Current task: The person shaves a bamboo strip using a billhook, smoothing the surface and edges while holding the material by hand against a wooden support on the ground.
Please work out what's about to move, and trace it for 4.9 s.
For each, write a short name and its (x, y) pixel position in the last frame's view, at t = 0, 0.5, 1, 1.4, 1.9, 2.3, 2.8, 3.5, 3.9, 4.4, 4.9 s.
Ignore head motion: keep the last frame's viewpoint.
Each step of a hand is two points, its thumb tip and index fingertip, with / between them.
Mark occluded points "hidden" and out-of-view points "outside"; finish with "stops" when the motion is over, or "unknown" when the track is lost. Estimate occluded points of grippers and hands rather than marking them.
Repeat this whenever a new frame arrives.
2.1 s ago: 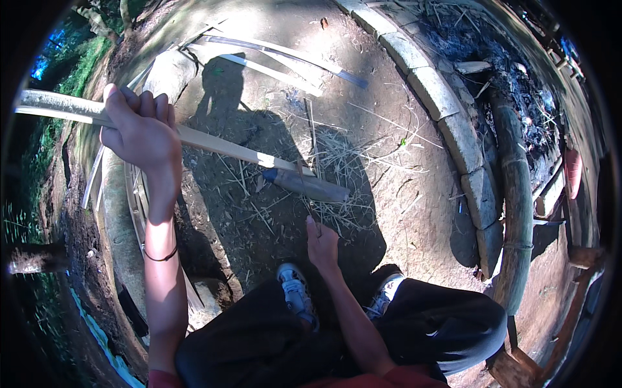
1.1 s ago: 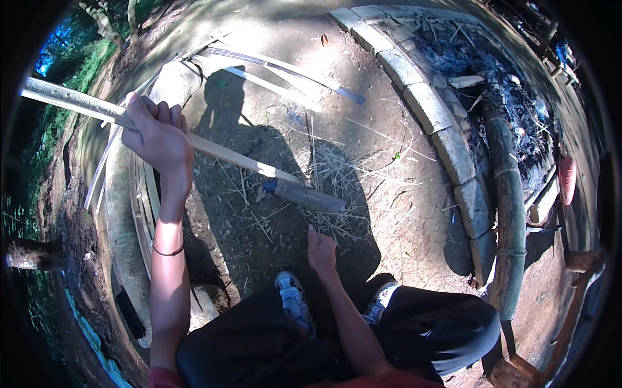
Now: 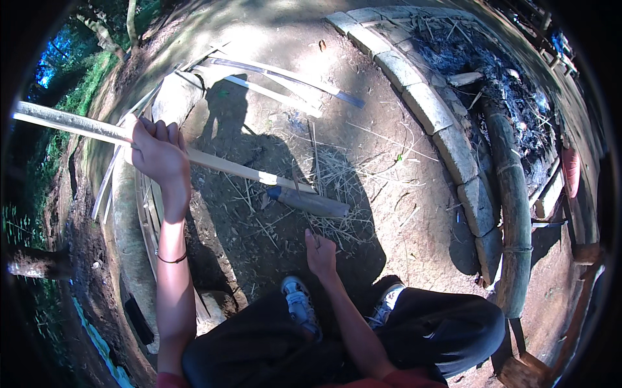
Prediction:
long pale bamboo strip: (194, 156) (159, 164) (143, 183) (146, 186) (145, 186) (147, 187) (149, 184) (152, 182) (149, 183) (150, 185) (154, 180)
curved billhook: (304, 210) (340, 206) (324, 203) (289, 215) (264, 213) (289, 210) (282, 219) (291, 224) (277, 216) (273, 216) (290, 211)
left hand: (137, 117)/(150, 134) (96, 128)/(107, 146) (78, 161)/(90, 169) (80, 161)/(92, 172) (82, 160)/(95, 168) (81, 161)/(94, 172) (83, 155)/(94, 161) (84, 151)/(98, 163) (82, 153)/(98, 165) (82, 157)/(96, 159) (84, 149)/(99, 155)
right hand: (306, 233)/(312, 249) (335, 226)/(332, 247) (322, 225)/(322, 244) (296, 237)/(301, 256) (284, 238)/(292, 250) (298, 231)/(304, 248) (293, 240)/(303, 257) (300, 243)/(305, 258) (287, 242)/(293, 258) (285, 243)/(291, 257) (294, 235)/(297, 255)

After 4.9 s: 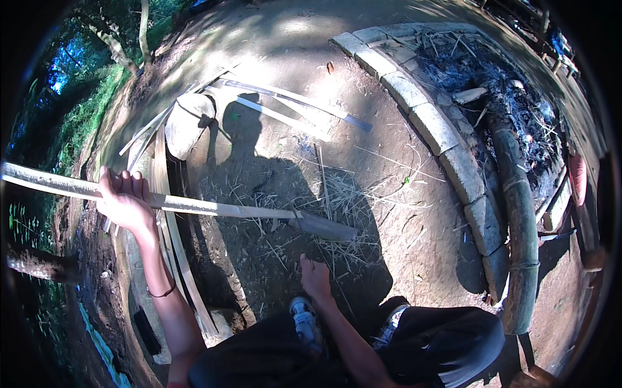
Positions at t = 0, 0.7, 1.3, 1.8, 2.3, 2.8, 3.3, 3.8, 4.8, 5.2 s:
curved billhook: (299, 235) (284, 238) (296, 230) (298, 237) (285, 236) (299, 236) (296, 239) (291, 241) (319, 228) (297, 242)

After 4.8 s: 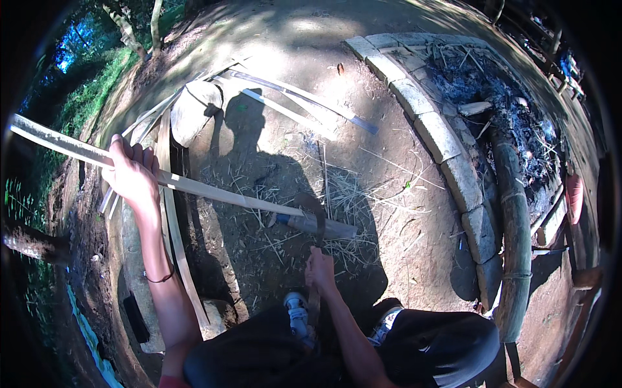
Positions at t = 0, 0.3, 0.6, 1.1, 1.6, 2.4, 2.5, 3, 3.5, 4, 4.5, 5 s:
long pale bamboo strip: (170, 180) (169, 182) (171, 181) (176, 184) (188, 180) (190, 190) (193, 185) (207, 174) (184, 175) (187, 169) (213, 186) (223, 179)
curved billhook: (321, 223) (297, 237) (298, 237) (307, 236) (294, 229) (276, 233) (279, 231) (280, 234) (300, 216) (332, 209) (294, 223) (297, 228)
left hand: (116, 134)/(129, 150) (114, 136)/(125, 157) (115, 134)/(127, 156) (115, 130)/(126, 152) (120, 133)/(134, 167) (86, 152)/(123, 185) (95, 144)/(130, 180) (105, 117)/(167, 125) (130, 147)/(165, 152) (148, 130)/(182, 141) (116, 127)/(155, 152) (136, 116)/(169, 149)
right hand: (311, 249)/(311, 271) (305, 257)/(309, 270) (307, 258)/(311, 272) (309, 258)/(310, 271) (290, 247)/(294, 272) (277, 255)/(283, 279) (280, 253)/(286, 278) (284, 255)/(289, 280) (297, 247)/(299, 273) (326, 239)/(320, 268) (294, 258)/(300, 283) (294, 256)/(300, 282)

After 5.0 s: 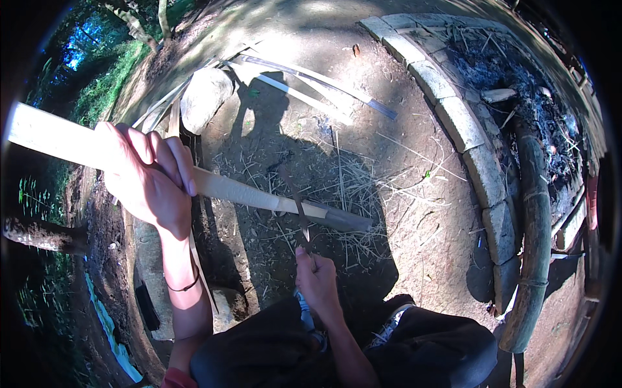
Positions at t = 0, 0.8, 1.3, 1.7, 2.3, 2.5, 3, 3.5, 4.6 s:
long pale bamboo strip: (202, 182) (206, 193) (207, 191) (214, 189) (220, 191) (215, 184) (213, 186) (206, 186) (194, 178)
curved billhook: (303, 221) (312, 225) (307, 223) (307, 218) (313, 224) (306, 225) (308, 230) (316, 232) (311, 216)
left hand: (105, 128)/(144, 156) (106, 156)/(150, 179) (108, 149)/(152, 176) (111, 141)/(156, 169) (112, 146)/(156, 173) (117, 144)/(153, 164) (111, 131)/(154, 167) (110, 125)/(149, 165) (112, 131)/(144, 151)
right hand: (299, 251)/(304, 279) (308, 247)/(307, 269) (304, 247)/(304, 267) (305, 249)/(304, 268) (309, 245)/(306, 261) (304, 247)/(304, 263) (309, 253)/(308, 267) (317, 257)/(318, 270) (311, 247)/(314, 269)

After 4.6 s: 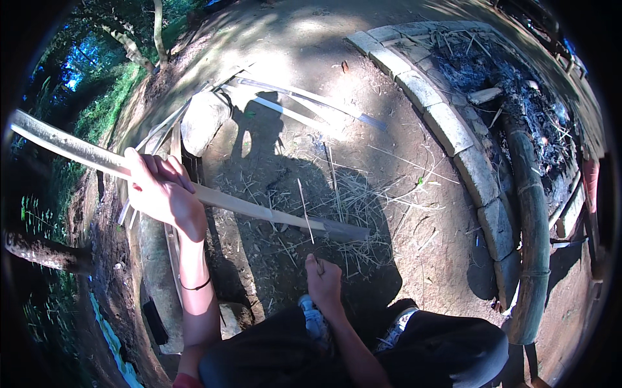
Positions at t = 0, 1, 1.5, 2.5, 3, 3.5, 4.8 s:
long pale bamboo strip: (202, 194) (197, 201) (201, 201) (203, 206) (205, 206) (205, 207) (203, 195)
curved billhook: (309, 228) (295, 235) (298, 236) (286, 237) (277, 230) (274, 234) (274, 229)
left hand: (128, 153)/(157, 171) (112, 184)/(141, 180) (106, 185)/(140, 177) (111, 187)/(152, 195) (111, 186)/(134, 183) (115, 187)/(142, 192) (137, 171)/(149, 168)
right hand: (311, 257)/(315, 278) (298, 256)/(303, 278) (301, 254)/(302, 280) (289, 259)/(295, 283) (284, 259)/(291, 283) (286, 258)/(288, 283) (287, 251)/(290, 279)

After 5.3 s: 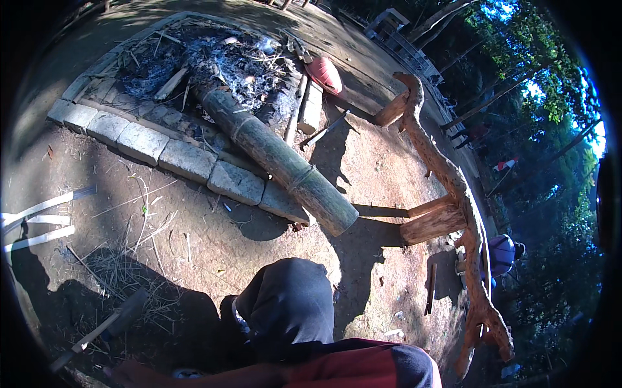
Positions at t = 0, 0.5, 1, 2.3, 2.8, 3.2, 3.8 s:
curved billhook: (89, 357) (100, 364) (107, 346) (121, 332) (117, 341) (120, 340) (129, 332)
right hand: (109, 364)/(134, 379) (118, 371)/(141, 382) (130, 358)/(154, 372) (133, 342)/(154, 353) (132, 349)/(153, 360) (136, 348)/(156, 358) (148, 345)/(167, 353)

